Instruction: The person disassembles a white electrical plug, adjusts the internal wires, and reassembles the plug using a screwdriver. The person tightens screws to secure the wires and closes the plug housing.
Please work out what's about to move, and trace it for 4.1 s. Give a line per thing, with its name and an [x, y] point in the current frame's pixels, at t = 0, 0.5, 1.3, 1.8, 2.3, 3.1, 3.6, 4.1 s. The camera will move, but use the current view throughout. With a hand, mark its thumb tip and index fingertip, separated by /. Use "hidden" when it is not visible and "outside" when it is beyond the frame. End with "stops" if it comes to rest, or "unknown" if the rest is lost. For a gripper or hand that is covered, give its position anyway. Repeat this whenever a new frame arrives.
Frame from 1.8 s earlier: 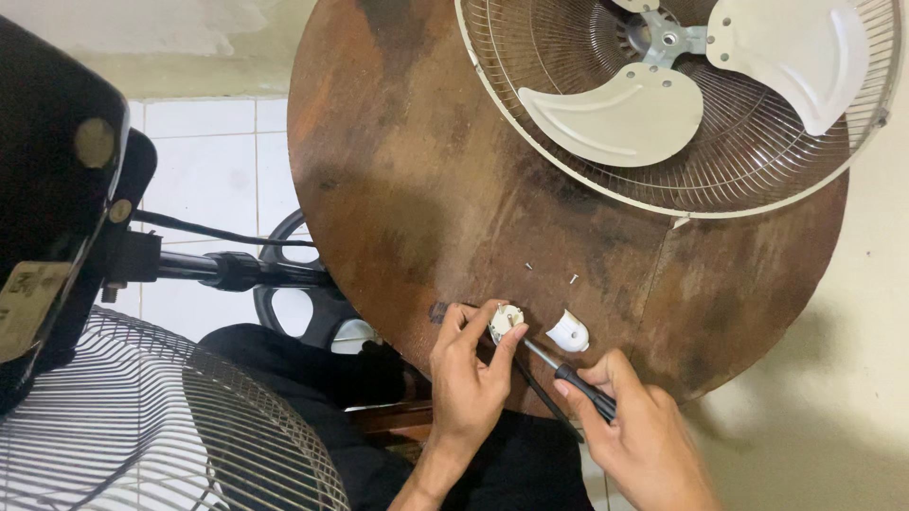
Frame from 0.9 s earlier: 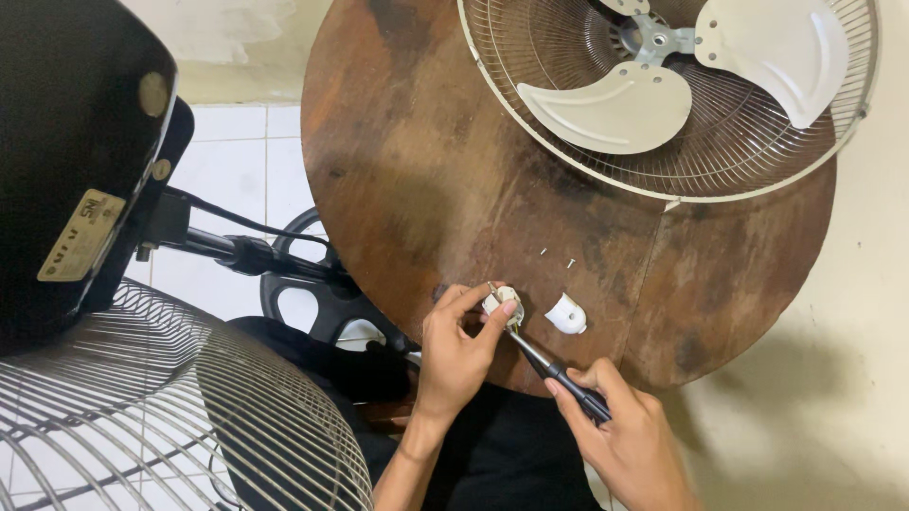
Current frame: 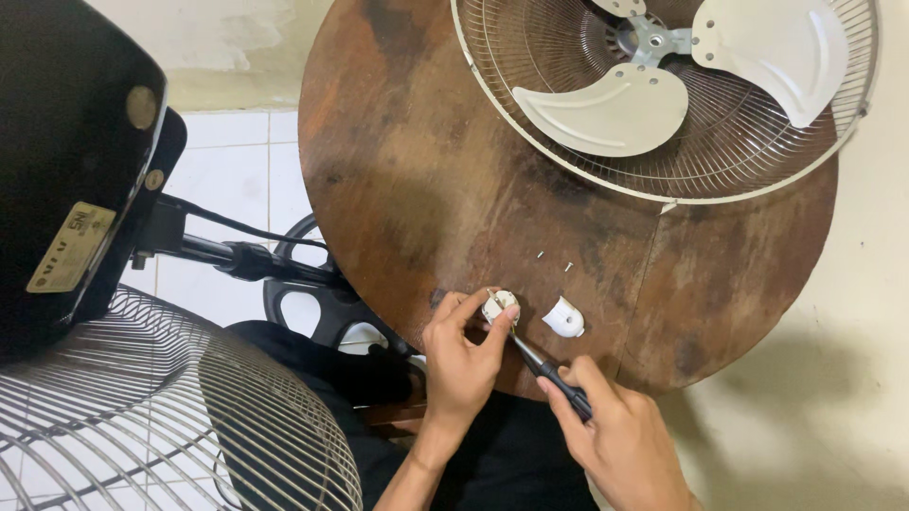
black-handled screwdriver: [550, 376] [545, 371] [625, 294] stops
white plug body with black cord: [500, 308] [499, 307] [490, 317] [495, 316] [496, 318] [498, 325] stops
white plug cover half: [564, 318] [564, 318] [564, 318] [564, 318] [564, 318] [558, 332] [532, 344] [545, 331]
left hand: [514, 310]/[501, 290] [512, 313]/[497, 289] [502, 314]/[492, 295] [506, 322]/[498, 298] [507, 319]/[498, 300] [506, 317]/[501, 308] stops
right hand: [546, 386]/[571, 381] [536, 374]/[555, 380] [623, 311]/[639, 291] [607, 307]/[627, 279] [577, 280]/[569, 251] [548, 355]/[554, 313] [520, 367]/[514, 328] [547, 343]/[545, 317]

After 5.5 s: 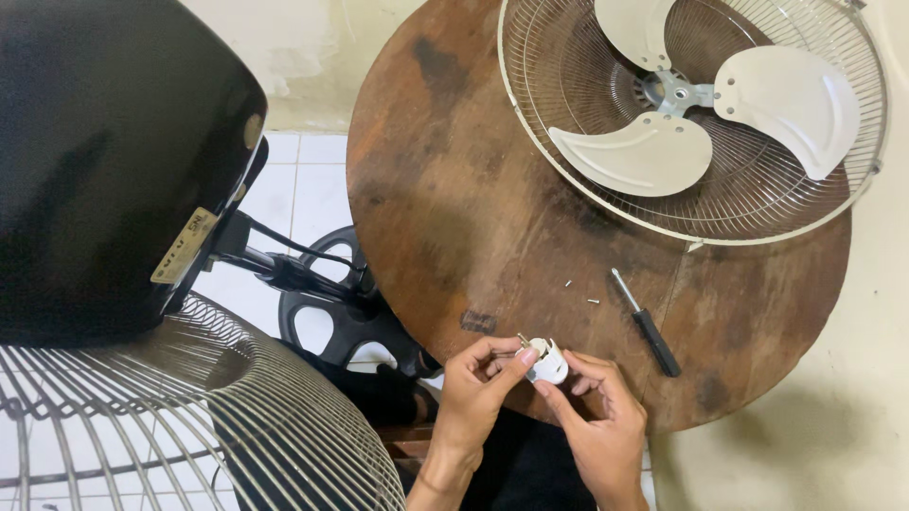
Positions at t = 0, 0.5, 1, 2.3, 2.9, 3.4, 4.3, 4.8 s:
white plug body with black cord: [538, 355] [542, 353] [541, 365] [538, 362] [542, 357] [547, 358] [557, 345] [570, 342]
white plug cover half: [550, 368] [554, 368] [549, 378] [545, 368] [549, 362] [560, 362] [565, 358] [573, 353]
left hand: [529, 355]/[531, 345] [536, 363]/[532, 347] [544, 383]/[537, 348] [533, 347]/[532, 360] [537, 345]/[539, 348] [545, 383]/[551, 338] [556, 380]/[561, 321] [572, 363]/[562, 330]
right hand: [547, 385]/[567, 356] [542, 383]/[566, 356] [550, 392]/[557, 360] [535, 389]/[554, 347] [537, 382]/[553, 340] [556, 388]/[559, 340] [565, 378]/[574, 347] [582, 369]/[589, 340]

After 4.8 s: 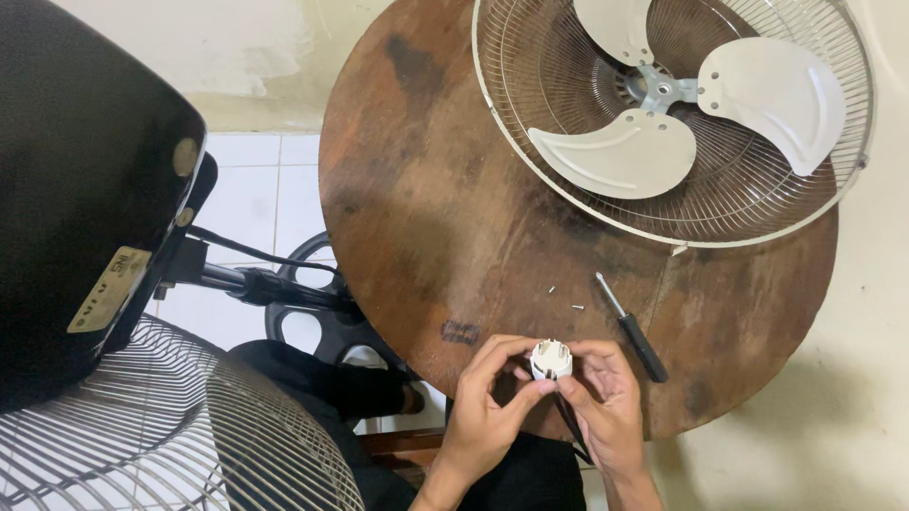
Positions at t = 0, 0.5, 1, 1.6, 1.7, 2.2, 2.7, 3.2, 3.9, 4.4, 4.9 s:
white plug body with black cord: [551, 358] [552, 367] [554, 372] [556, 374] [556, 372] [554, 383] [550, 363] [544, 365] [548, 371] [532, 371] [521, 368]
white plug cover half: [554, 369] [552, 377] [546, 377] [547, 378] [547, 377] [547, 386] [543, 369] [544, 370] [555, 376] [561, 384] [559, 344]
left hand: [552, 383]/[541, 348] [553, 393]/[538, 356] [555, 398]/[544, 360] [555, 400]/[542, 361] [556, 402]/[541, 360] [556, 415]/[535, 368] [549, 387]/[536, 345] [537, 388]/[539, 337] [540, 397]/[540, 347] [533, 385]/[534, 341] [518, 382]/[520, 336]
right hand: [565, 383]/[572, 352] [564, 385]/[553, 355] [565, 376]/[552, 363] [571, 373]/[554, 371] [572, 374]/[554, 374] [567, 390]/[554, 390] [562, 368]/[548, 365] [559, 370]/[544, 356] [563, 375]/[548, 374] [562, 369]/[548, 352] [554, 371]/[555, 343]

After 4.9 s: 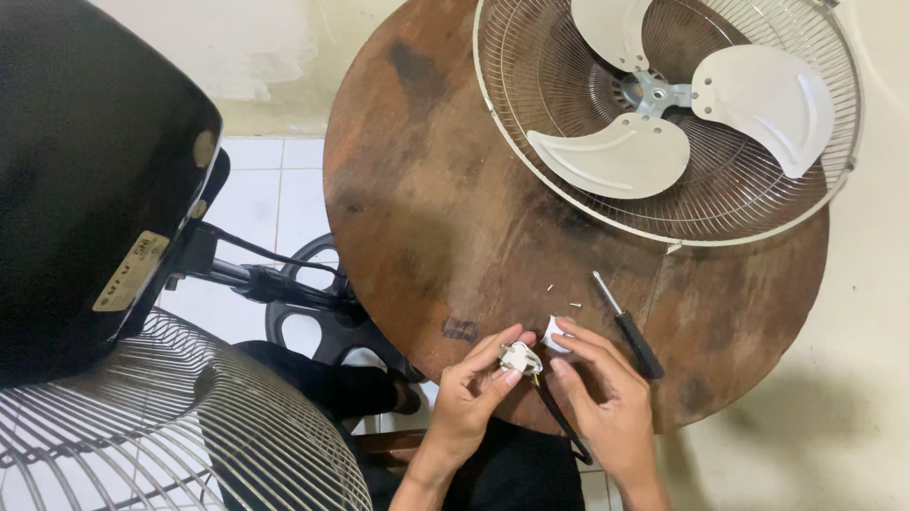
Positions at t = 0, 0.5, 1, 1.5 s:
white plug cover half: [557, 335] [529, 334] stops
left hand: [517, 374]/[520, 329] [510, 362]/[509, 322] [515, 369]/[502, 339] [510, 366]/[493, 342]
right hand: [552, 362]/[553, 335] [514, 375]/[523, 363] [525, 373]/[531, 360] [515, 380]/[528, 361]

